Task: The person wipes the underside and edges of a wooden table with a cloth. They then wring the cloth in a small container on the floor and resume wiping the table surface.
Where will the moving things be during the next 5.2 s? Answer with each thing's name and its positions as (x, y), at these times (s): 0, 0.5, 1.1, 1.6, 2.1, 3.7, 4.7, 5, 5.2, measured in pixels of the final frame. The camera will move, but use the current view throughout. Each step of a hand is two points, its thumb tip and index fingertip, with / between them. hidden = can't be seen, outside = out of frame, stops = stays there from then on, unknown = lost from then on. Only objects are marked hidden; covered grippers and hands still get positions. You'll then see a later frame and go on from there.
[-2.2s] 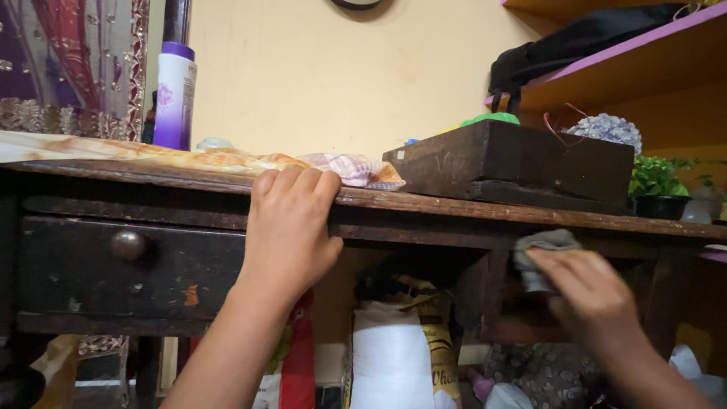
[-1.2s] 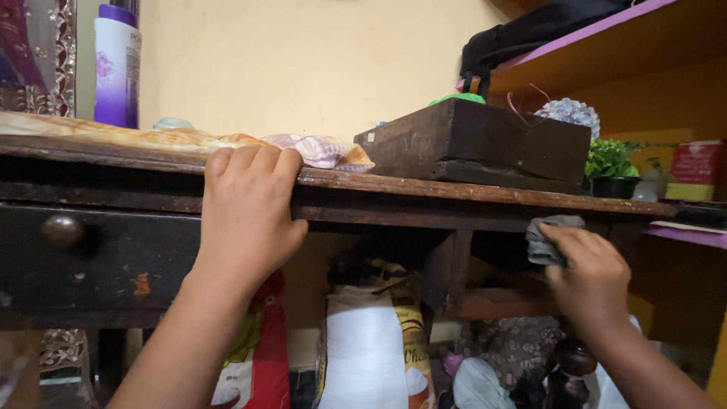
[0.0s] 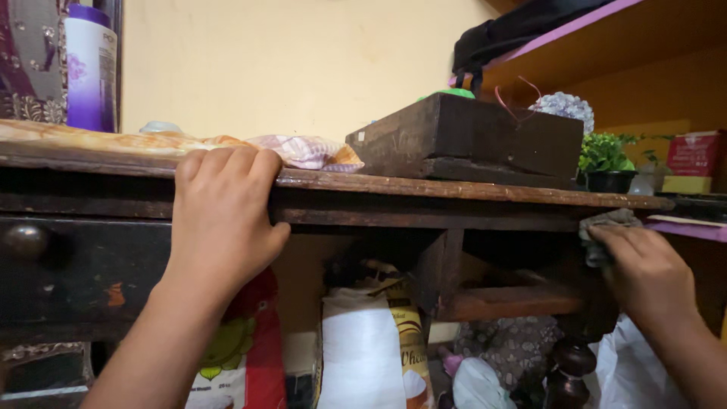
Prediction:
gray cleaning cloth: (605, 232) (603, 234) (599, 236) (509, 235) (528, 233) (392, 240) (218, 381) outside outside
left hand: (275, 218)/(271, 173) (279, 220)/(273, 176) (277, 220)/(271, 175) (272, 221)/(268, 178) (266, 217)/(265, 180) outside (146, 405)/(175, 332) outside/(200, 368) outside/(119, 363)
right hand: (616, 266)/(598, 232) (618, 263)/(597, 231) (610, 261)/(596, 227) (526, 271)/(505, 231) (537, 269)/(521, 230) (410, 274)/(377, 234) (225, 350)/(213, 317) (224, 376)/(213, 341) (225, 358)/(229, 307)

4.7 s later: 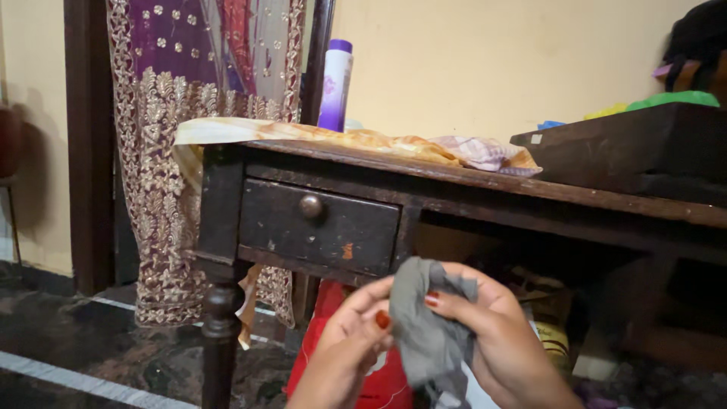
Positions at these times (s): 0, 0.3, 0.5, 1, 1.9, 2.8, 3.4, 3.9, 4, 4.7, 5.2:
gray cleaning cloth: (429, 322) (426, 344) (355, 341) (233, 238) (265, 158) (284, 164) (332, 173) (324, 171) (325, 173) (368, 184) (368, 187)
left hand: (386, 322)/(393, 279) (398, 335)/(410, 310) (337, 318)/(360, 291) (248, 249)/(237, 233) (270, 178)/(272, 162) (279, 192)/(291, 167) (339, 201)/(339, 194) (332, 203)/(335, 188) (336, 204)/(337, 194) (384, 219)/(383, 191) (394, 224)/(392, 210)
right hand: (438, 299)/(426, 273) (435, 319)/(423, 292) (443, 304)/(445, 267) (487, 164)/(500, 150) (478, 168)/(493, 166) (485, 168)/(507, 172) (487, 169)/(512, 174) (488, 170)/(509, 174) stops

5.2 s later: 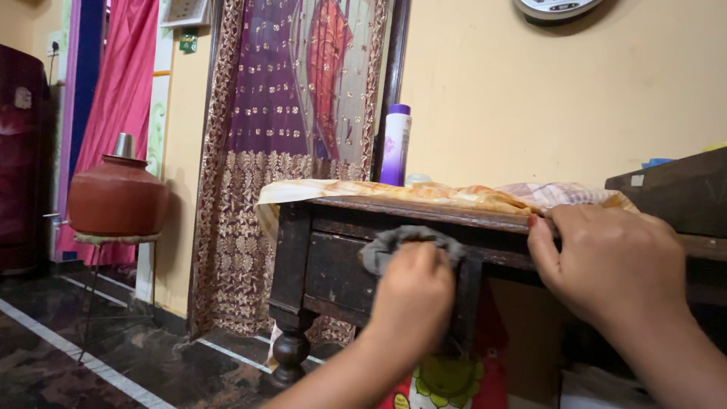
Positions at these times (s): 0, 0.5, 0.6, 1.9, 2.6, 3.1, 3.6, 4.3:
gray cleaning cloth: (412, 247) (476, 262) (465, 254) (454, 253) (550, 272) (413, 244) (429, 249) (455, 253)
left hand: (440, 286)/(438, 271) (487, 305)/(488, 285) (467, 298)/(468, 270) (472, 285)/(470, 279) (563, 327)/(554, 319) (422, 270)/(423, 267) (435, 272)/(439, 262) (475, 286)/(470, 285)
right hand: (537, 225)/(565, 236) (555, 228)/(563, 236) (564, 231)/(568, 236) (672, 229)/(679, 242) (676, 232)/(681, 240) (670, 228)/(682, 245) (679, 227)/(675, 235) (678, 223)/(683, 243)

